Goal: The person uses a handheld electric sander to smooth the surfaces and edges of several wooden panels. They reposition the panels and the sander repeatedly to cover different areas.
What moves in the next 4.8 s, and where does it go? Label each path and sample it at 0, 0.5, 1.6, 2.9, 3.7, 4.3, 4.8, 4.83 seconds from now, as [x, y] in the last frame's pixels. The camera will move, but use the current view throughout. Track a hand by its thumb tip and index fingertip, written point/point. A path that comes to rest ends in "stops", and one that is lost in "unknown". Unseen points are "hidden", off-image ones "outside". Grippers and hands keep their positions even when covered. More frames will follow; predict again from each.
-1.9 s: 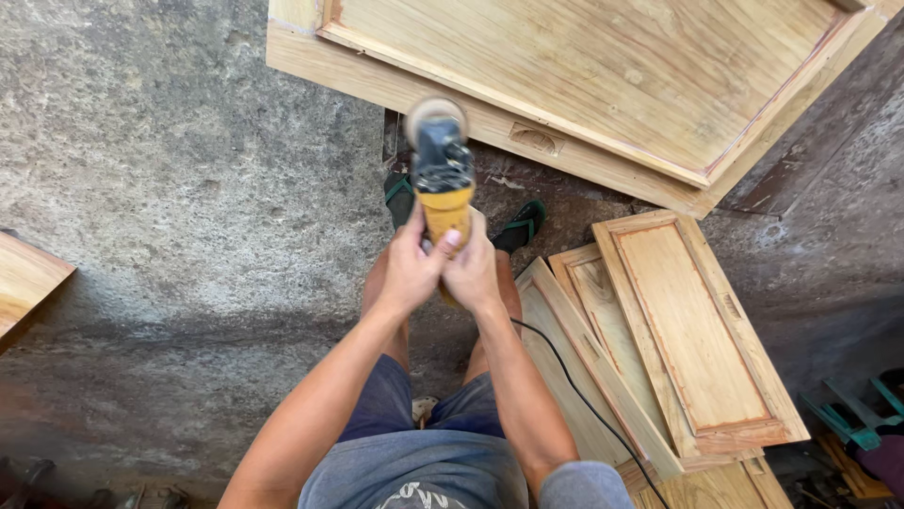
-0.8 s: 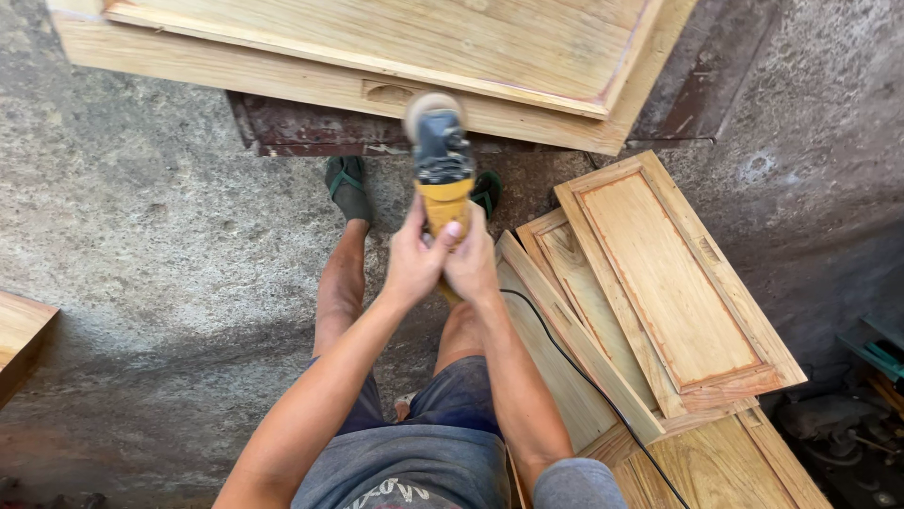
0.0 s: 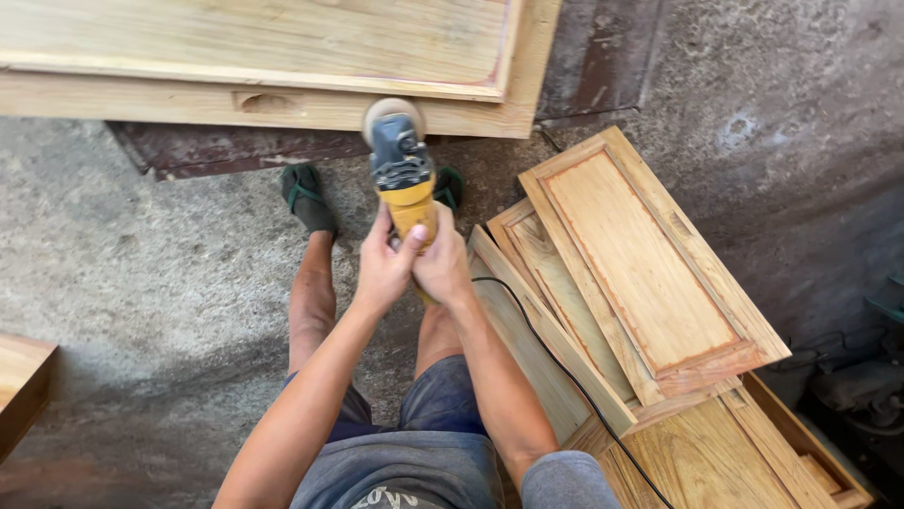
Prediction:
yellow and black electric sander: [405, 191] [555, 186] [411, 221] [163, 214] [164, 198] [196, 216] [152, 221] [158, 222]
large wooden door panel: [282, 21] [282, 21] outside outside stops
left hand: [424, 226]/[399, 188] [547, 219]/[526, 180] outside [166, 261]/[149, 212] [157, 253]/[140, 198] [189, 264]/[163, 209] [159, 265]/[140, 218] [164, 265]/[145, 216]
right hand: [398, 237]/[429, 200] [527, 225]/[547, 202] [388, 278]/[408, 241] [170, 268]/[182, 219] [176, 256]/[190, 208] [194, 265]/[213, 223] [151, 274]/[174, 223] [156, 273]/[180, 222]

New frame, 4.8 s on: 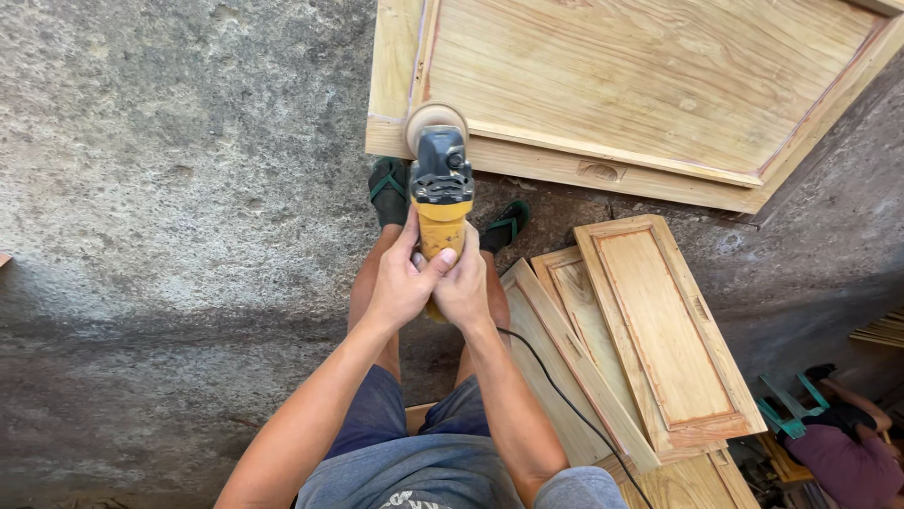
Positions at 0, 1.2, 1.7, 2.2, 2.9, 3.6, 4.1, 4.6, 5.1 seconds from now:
yellow and black electric sander: [442, 211] [641, 240] [721, 253] [718, 254] [725, 246] [688, 237] [550, 214] [567, 222] [711, 276]
large wooden door panel: [621, 68] [621, 68] [621, 68] [621, 68] [621, 68] [621, 68] [621, 68] [621, 68] [644, 37]
left hand: [454, 254]/[420, 199] [651, 278]/[617, 229] [734, 286]/[707, 236] [736, 287]/[709, 240] [737, 278]/[709, 233] [703, 272]/[672, 225] [564, 253]/[529, 206] [503, 213]/[467, 189] [547, 83]/[462, 127]
right hand: [418, 254]/[450, 215] [611, 269]/[637, 248] [685, 275]/[702, 261] [688, 279]/[700, 264] [701, 270]/[713, 252] [656, 268]/[674, 246] [530, 255]/[551, 222] [548, 268]/[572, 226] [676, 300]/[692, 288]

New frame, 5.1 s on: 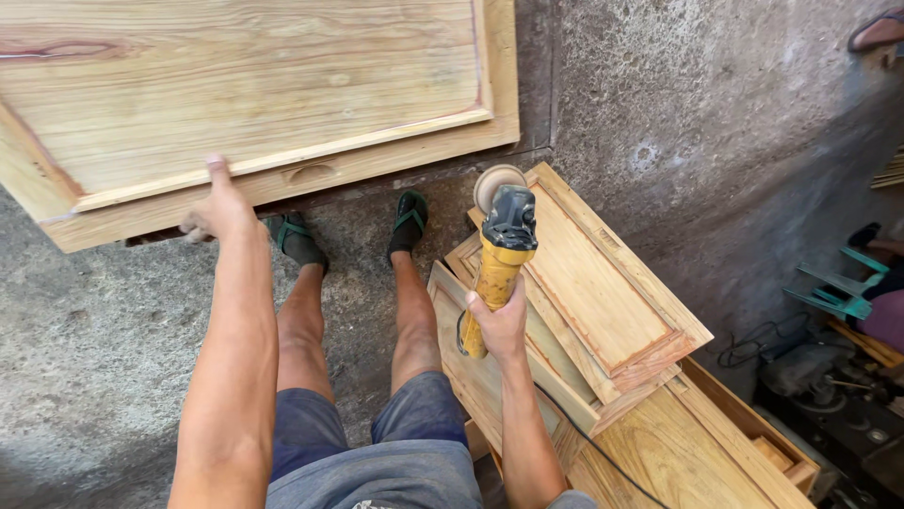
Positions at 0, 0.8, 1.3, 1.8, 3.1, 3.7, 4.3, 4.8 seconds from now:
yellow and black electric sander: [504, 253] [532, 249] [511, 261] [455, 281] [234, 303] [207, 304] stops
large wooden door panel: [261, 78] [308, 61] [267, 67] [208, 80] [217, 128] stops
left hand: [217, 159]/[185, 229] [350, 181]/[269, 196] [367, 245]/[325, 219] [162, 246]/[134, 229] [244, 337]/[215, 299] [222, 335]/[191, 299] stops
right hand: [471, 296]/[494, 273] [508, 294]/[526, 269] [483, 308]/[502, 280] [429, 329]/[447, 300] [239, 341]/[252, 304] [208, 345]/[223, 304] [203, 346]/[218, 303] [203, 350]/[220, 305]

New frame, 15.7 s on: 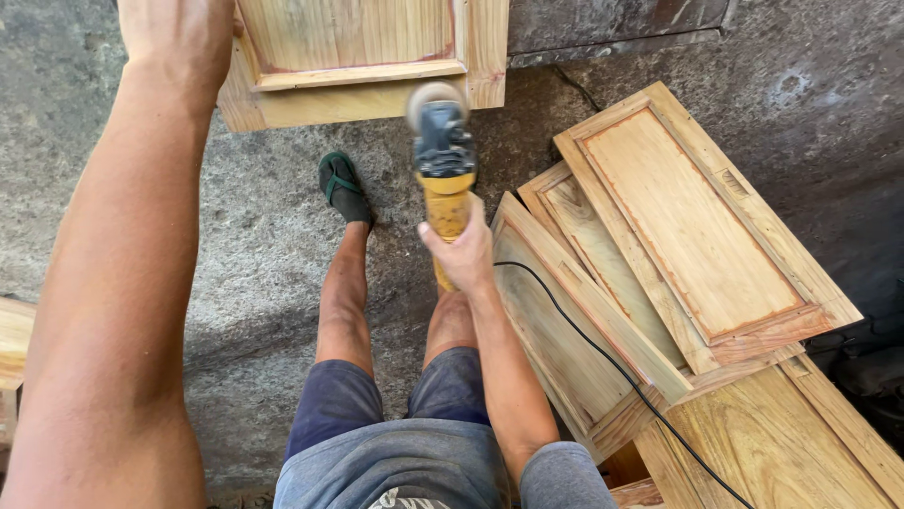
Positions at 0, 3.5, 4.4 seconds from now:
yellow and black electric sander: [446, 184] [560, 211] [523, 250]
large wooden door panel: [353, 21] outside outside
left hand: [217, 12]/[214, 14] [190, 26]/outside [431, 162]/[436, 99]
right hand: [423, 225]/[456, 190] [524, 253]/[549, 225] [493, 282]/[519, 261]

